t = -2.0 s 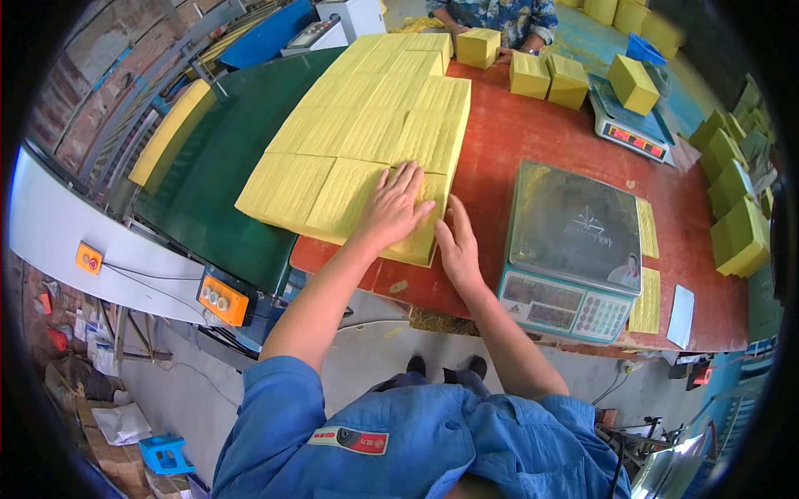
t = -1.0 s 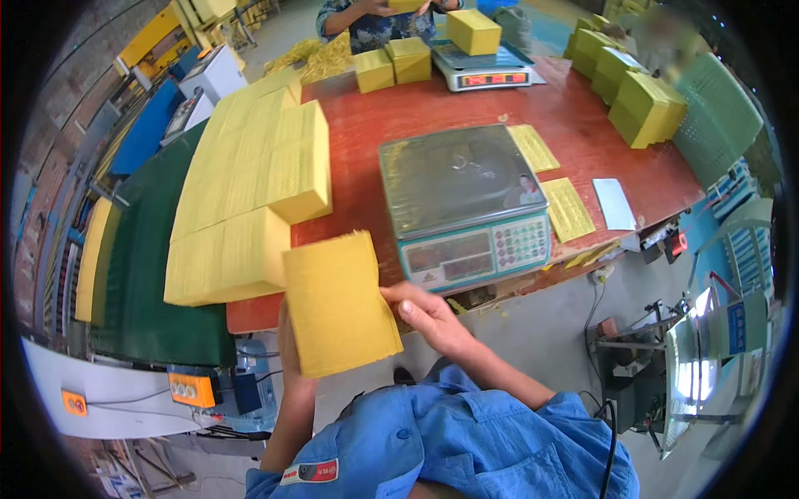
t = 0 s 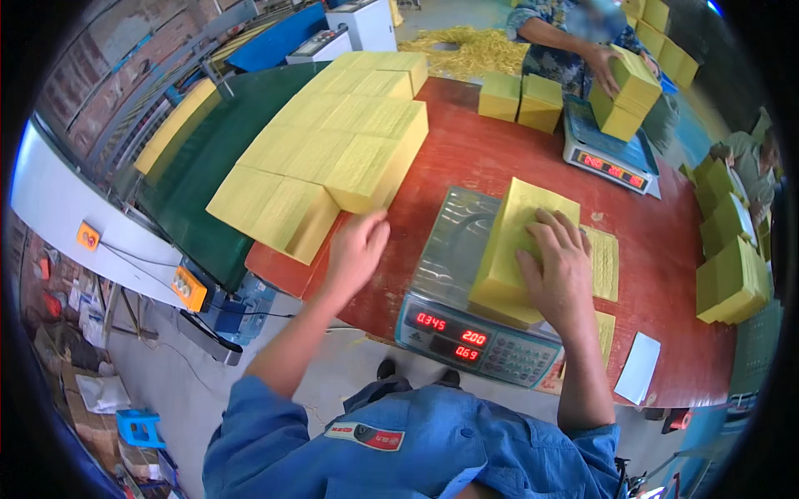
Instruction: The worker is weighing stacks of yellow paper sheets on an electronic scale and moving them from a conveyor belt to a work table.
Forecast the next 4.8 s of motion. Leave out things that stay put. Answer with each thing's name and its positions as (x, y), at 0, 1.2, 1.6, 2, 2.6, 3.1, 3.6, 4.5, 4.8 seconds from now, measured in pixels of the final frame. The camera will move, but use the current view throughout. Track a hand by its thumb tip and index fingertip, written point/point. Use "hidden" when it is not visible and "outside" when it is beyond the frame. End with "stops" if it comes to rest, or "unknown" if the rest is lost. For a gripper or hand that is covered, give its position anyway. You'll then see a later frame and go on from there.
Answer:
yellow paper stack: (524, 253) (541, 247) (541, 247) (541, 247) (541, 247) (541, 247) (541, 247) (506, 285) (508, 287)
yellow paper stack: (365, 173) (374, 189) (348, 284) (326, 302) (322, 328) (487, 230) (552, 210) (546, 218) (546, 213)
left hand: (387, 229)/(382, 214) (384, 217)/(378, 172) (322, 315)/(336, 281) (301, 325)/(321, 320) (297, 341)/(305, 320) (416, 241)/(436, 196) (528, 162)/(525, 171) (506, 159)/(513, 171) (481, 182)/(497, 176)
right hand: (526, 256)/(536, 228) (382, 167)/(393, 156) (362, 254)/(372, 246) (355, 296)/(369, 290) (359, 331)/(369, 321) (558, 255)/(546, 239) (589, 224)/(569, 219) (586, 232)/(569, 226) (605, 247)/(592, 226)

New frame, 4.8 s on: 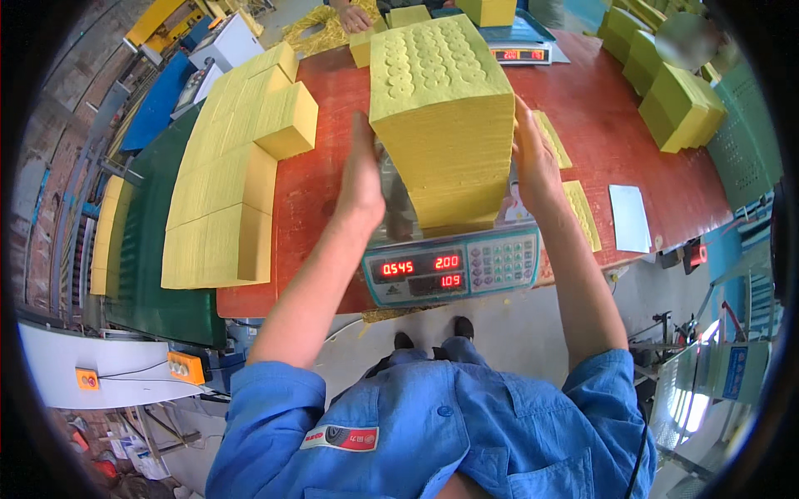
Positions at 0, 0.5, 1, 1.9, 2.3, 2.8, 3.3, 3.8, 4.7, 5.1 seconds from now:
yellow paper stack: (453, 200) (430, 173) (432, 163) stops
yellow paper stack: (441, 106) (416, 87) (420, 80) stops
left hand: (366, 113)/(384, 103) (358, 112)/(391, 106) (374, 295)/(405, 286) (387, 328)/(406, 328) (525, 267)/(537, 272) (329, 260)/(343, 247) (279, 115)/(272, 108) (300, 104)/(289, 94) (378, 50)/(376, 35) (366, 49)/(365, 50)
right hand: (522, 112)/(502, 103) (479, 100)/(456, 96) (533, 299)/(508, 263) (520, 336)/(506, 320) (584, 283)/(571, 271) (563, 226)/(539, 226) (501, 239)/(473, 233) (484, 276)/(464, 260) (537, 278)/(522, 261) (540, 275)/(531, 265)

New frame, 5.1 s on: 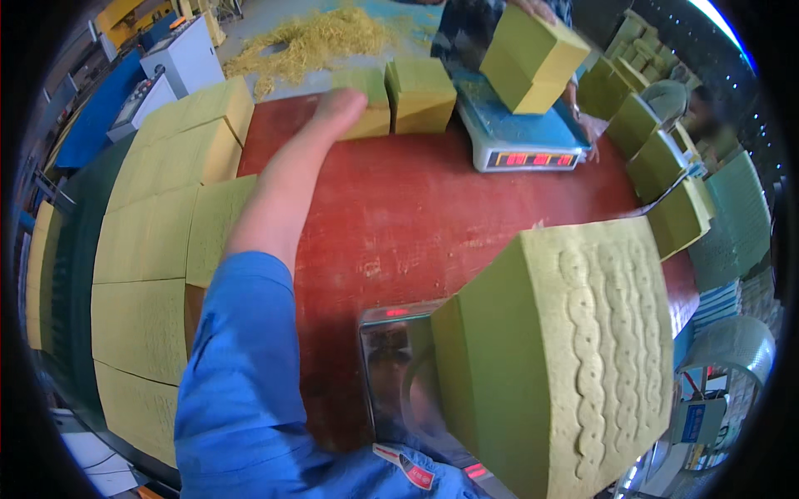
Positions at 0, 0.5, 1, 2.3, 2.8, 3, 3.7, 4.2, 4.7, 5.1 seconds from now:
small bundle of yellow sheets: (360, 90) (330, 189) (329, 461) (690, 396) (625, 351) (623, 364) stops
left hand: (355, 111)/(352, 111) (309, 204)/(301, 204) (321, 492)/(320, 485) (672, 383)/(597, 398) (545, 314)/(504, 345) (553, 338)/(511, 371) (449, 416)/(435, 319) outside/(539, 395) outside/(276, 497) outside
right hand: (568, 464)/(557, 450) (564, 477)/(547, 462) (404, 498)/(381, 489) (701, 364)/(701, 284) (657, 332)/(645, 273) (648, 336)/(647, 276) (668, 328)/(651, 303) (668, 368)/(668, 340) (590, 438)/(577, 437) (582, 443)/(568, 446)

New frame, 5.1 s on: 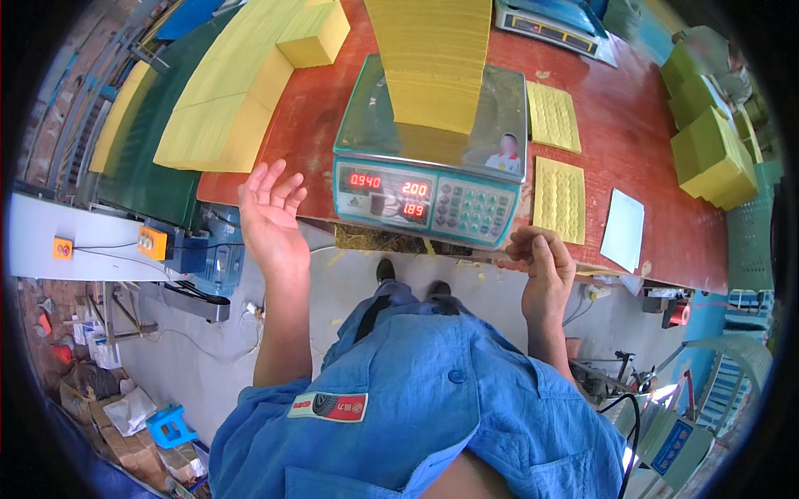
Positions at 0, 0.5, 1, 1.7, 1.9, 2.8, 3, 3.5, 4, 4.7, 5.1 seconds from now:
yellow paper stack: (434, 100) (434, 100) (434, 100) (434, 100) (434, 100) (434, 100) (434, 100) (434, 100) (434, 100) (445, 107) (450, 164)
yellow paper stack: (431, 34) (431, 34) (431, 34) (431, 34) (431, 34) (431, 34) (431, 34) (431, 34) (431, 34) (455, 19) (479, 58)
thin sheaf of yellow sheets: hidden hidden outside outside outside (551, 249) (551, 248) (563, 200) (560, 195) (558, 202) (558, 202)
left hand: (240, 186)/(265, 165) (261, 153)/(289, 138) (393, 1)/outside outside outside (526, 280)/(547, 262) (528, 276)/(548, 259) (415, 276)/(411, 279) (356, 239)/(358, 246) (406, 38)/(431, 44) (452, 100)/(463, 86)
right hand: (538, 239)/(521, 234) (539, 238)/(522, 236) (521, 241)/(503, 236) (494, 236)/(479, 232) (498, 234)/(482, 228) (587, 248)/(573, 240) (565, 259)/(572, 242) (581, 200)/(584, 181) (583, 213)/(589, 194) (501, 77)/(495, 69) (525, 155)/(528, 135)

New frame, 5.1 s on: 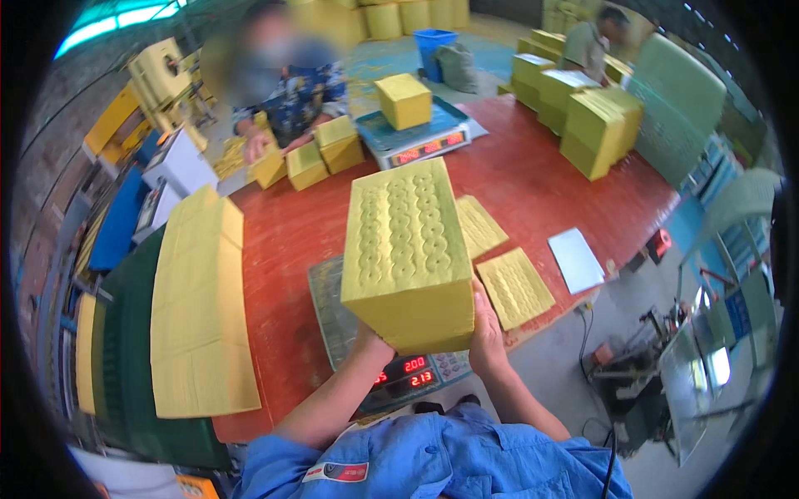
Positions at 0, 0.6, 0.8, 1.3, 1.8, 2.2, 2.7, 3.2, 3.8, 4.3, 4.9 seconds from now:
yellow paper stack: (427, 333) (431, 314) (427, 315) (457, 311) (595, 228) (570, 181) (578, 182) (569, 160) stops
yellow paper stack: (406, 249) (415, 247) (403, 256) (419, 258) (564, 193) (548, 147) (562, 145) (577, 125) stops
yellow paper stack: (222, 380) (222, 380) (222, 380) (222, 380) (222, 380) (222, 380) (222, 380) (222, 380) (222, 380) (221, 392) (270, 404)
left hand: (399, 286)/(397, 265) (387, 230)/(401, 229) (363, 229)/(384, 231) (372, 251)/(390, 247) (570, 186)/(561, 189) (558, 138)/(554, 145) (569, 134)/(553, 135) (586, 126)/(573, 130) (380, 430)/(376, 418) (211, 404)/(195, 395) (274, 430)/(248, 415)
right hand: (477, 295)/(467, 272) (472, 342)/(463, 335) (469, 335)/(453, 331) (482, 332)/(458, 329) (604, 240)/(584, 234) (578, 173)/(567, 177) (581, 204)/(581, 203) (595, 190)/(591, 188) (457, 393)/(432, 390) (237, 400)/(215, 382) (292, 412)/(277, 400)

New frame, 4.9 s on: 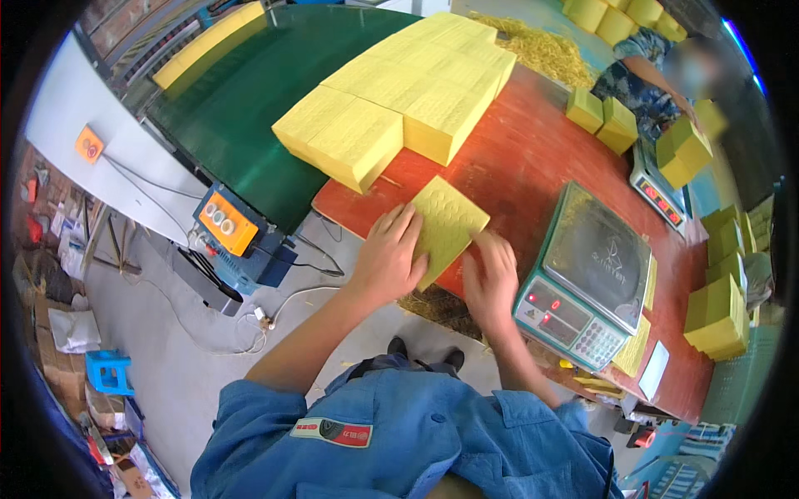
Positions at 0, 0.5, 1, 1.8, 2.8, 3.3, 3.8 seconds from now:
yellow paper stack: (439, 228) (440, 259) (641, 246) (631, 255) stops
yellow paper stack: (439, 122) (439, 122) (439, 122) (439, 120) (465, 243) (414, 264) (509, 263)
left hand: (423, 253)/(417, 216) (409, 274)/(415, 247) (603, 250)/(625, 246) (472, 145)/(453, 114) (430, 223)/(452, 181) (403, 275)/(407, 260) (530, 280)/(530, 255)
right hand: (471, 258)/(476, 237) (460, 324)/(458, 296) (638, 278)/(661, 246) (534, 199)/(542, 157) (494, 243)/(507, 224) (458, 293)/(483, 269) (632, 323)/(617, 281)

